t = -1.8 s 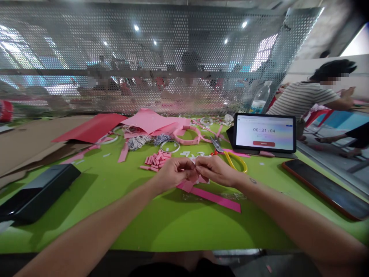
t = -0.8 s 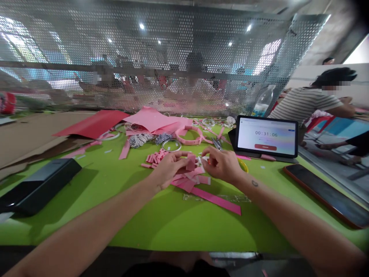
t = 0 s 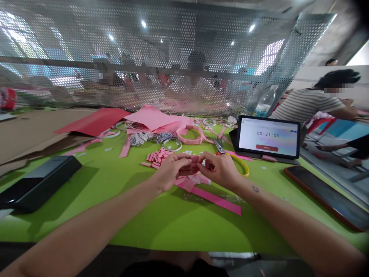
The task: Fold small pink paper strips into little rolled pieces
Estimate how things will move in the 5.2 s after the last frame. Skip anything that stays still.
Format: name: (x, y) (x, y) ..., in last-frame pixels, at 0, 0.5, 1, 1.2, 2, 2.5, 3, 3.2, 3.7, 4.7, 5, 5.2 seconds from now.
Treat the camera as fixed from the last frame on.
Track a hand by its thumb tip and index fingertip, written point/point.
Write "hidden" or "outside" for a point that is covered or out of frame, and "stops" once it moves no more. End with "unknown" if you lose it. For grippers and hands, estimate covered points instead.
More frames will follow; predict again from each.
small pink paper strip: (194, 161) (193, 160) (194, 161) (194, 161) (196, 161) (194, 161) (194, 160) (195, 161) (195, 162) (187, 150) (177, 141) (169, 145)
left hand: (194, 162)/(198, 159) (194, 163)/(197, 161) (195, 162)/(199, 159) (195, 162)/(199, 160) (196, 163)/(202, 163) (196, 164)/(201, 163) (195, 162)/(200, 161) (196, 163)/(200, 161) (199, 167)/(201, 161) (189, 154)/(190, 151) (179, 146)/(180, 143) (170, 148)/(170, 146)
right hand: (200, 165)/(201, 165) (199, 169)/(199, 163) (199, 166)/(197, 162) (199, 166)/(198, 163) (199, 163)/(197, 155) (199, 166)/(193, 161) (199, 168)/(194, 163) (199, 168)/(196, 163) (198, 165)/(193, 162) (210, 152)/(204, 152) (211, 155)/(205, 155) (209, 158)/(203, 157)

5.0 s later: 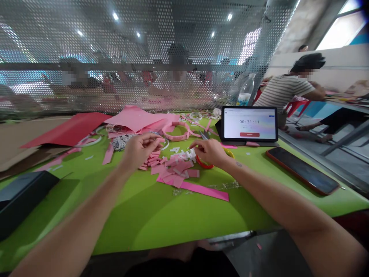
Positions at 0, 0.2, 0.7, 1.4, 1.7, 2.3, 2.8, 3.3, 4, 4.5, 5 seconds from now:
small pink paper strip: (160, 139) (153, 145) hidden hidden hidden hidden hidden hidden hidden hidden hidden
small pink paper strip: hidden hidden hidden (182, 164) (181, 163) (182, 160) (182, 158) (184, 168) (184, 173) (184, 173) (177, 157)
left hand: (163, 144)/(164, 141) (154, 148)/(154, 145) (152, 145)/(151, 143) (176, 169)/(176, 170) (178, 163)/(180, 164) (180, 154)/(181, 155) (179, 155)/(181, 157) (182, 166)/(181, 172) (183, 171)/(181, 177) (183, 172)/(183, 177) (176, 154)/(176, 156)
right hand: (197, 148)/(191, 149) (195, 152)/(190, 152) (188, 164)/(188, 159) (191, 166)/(186, 160) (186, 161)/(184, 161) (183, 161)/(186, 167) (185, 155)/(187, 167) (185, 162)/(187, 166) (187, 168)/(193, 173) (188, 169)/(194, 176) (196, 149)/(201, 155)

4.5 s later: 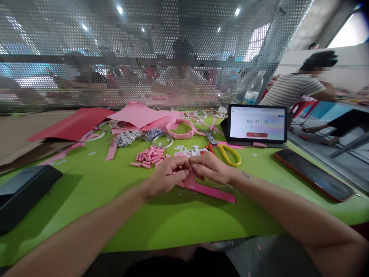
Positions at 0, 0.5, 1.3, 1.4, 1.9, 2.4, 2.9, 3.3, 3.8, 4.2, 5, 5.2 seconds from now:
small pink paper strip: (190, 173) (183, 156) (186, 159) (186, 158) stops
left hand: (189, 172)/(189, 177) (182, 153)/(182, 155) (186, 158)/(184, 162) (186, 158)/(185, 160) (184, 155)/(185, 151) (186, 157)/(189, 154) (187, 157)/(191, 153) (187, 156)/(190, 154) (185, 156)/(190, 155) (187, 157)/(192, 157) stops
right hand: (195, 169)/(201, 177) (201, 148)/(207, 155) (201, 145)/(206, 149) (200, 145)/(207, 148) (192, 165)/(190, 156) (191, 159)/(190, 157) (190, 158)/(191, 154) (192, 162)/(188, 156) (190, 160)/(190, 156) (191, 158)/(192, 157) (190, 158)/(184, 156) (191, 159)/(184, 159)

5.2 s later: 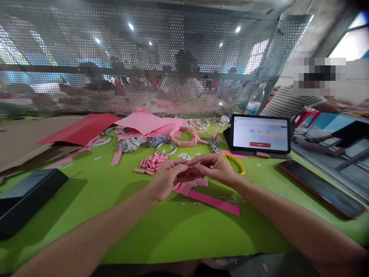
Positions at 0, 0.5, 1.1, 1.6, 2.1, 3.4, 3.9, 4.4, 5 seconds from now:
small pink paper strip: (189, 164) (190, 165) (192, 167) (194, 167) (194, 168) (195, 166) (162, 151) hidden hidden
left hand: (191, 166)/(198, 165) (193, 167)/(200, 166) (195, 168)/(198, 167) (195, 168)/(195, 171) (195, 167)/(196, 167) (195, 170)/(197, 173) (170, 158)/(170, 152) unknown
right hand: (195, 168)/(189, 167) (194, 168)/(190, 164) (195, 169)/(189, 164) (196, 169)/(188, 162) (192, 173)/(188, 167) (194, 172)/(189, 167) (203, 154)/(198, 153) (201, 155)/(199, 156) (197, 172)/(196, 168)

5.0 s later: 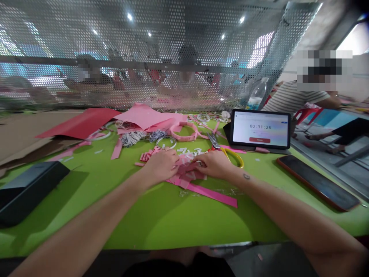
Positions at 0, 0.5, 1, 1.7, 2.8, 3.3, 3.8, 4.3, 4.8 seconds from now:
small pink paper strip: hidden hidden (181, 162) (192, 159) (191, 160) (191, 170) stops
left hand: (180, 164)/(178, 163) (178, 165)/(173, 165) (176, 158)/(175, 161) (188, 165)/(188, 164) (190, 161)/(191, 160) (191, 167)/(192, 172) (192, 170)/(194, 176) stops
right hand: (196, 166)/(195, 162) (195, 165)/(194, 164) (194, 161)/(199, 166) (194, 156)/(200, 166) (199, 152)/(206, 159) (194, 165)/(200, 170) (196, 167)/(201, 174) (197, 167)/(201, 175) (197, 165)/(204, 171)

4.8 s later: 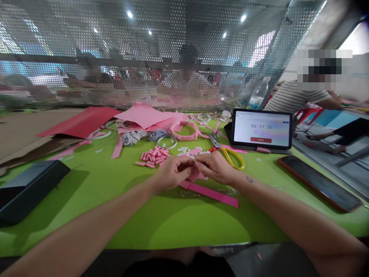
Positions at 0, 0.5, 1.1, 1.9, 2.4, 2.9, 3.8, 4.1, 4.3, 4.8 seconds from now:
small pink paper strip: (194, 172) (194, 172) (188, 159) (188, 159) (190, 156) stops
left hand: (194, 171)/(196, 175) (194, 170)/(196, 174) (192, 159)/(192, 160) (191, 160)/(192, 156) (193, 159)/(196, 158) (191, 158)/(196, 159) (191, 160)/(197, 160) (193, 160)/(199, 162) stops
right hand: (198, 165)/(206, 171) (199, 166)/(204, 170) (203, 152)/(209, 158) (202, 153)/(200, 149) (196, 162)/(194, 160) (195, 161)/(195, 159) (195, 163)/(192, 158) (196, 162)/(194, 159) (196, 162)/(196, 158) (194, 161)/(192, 156)

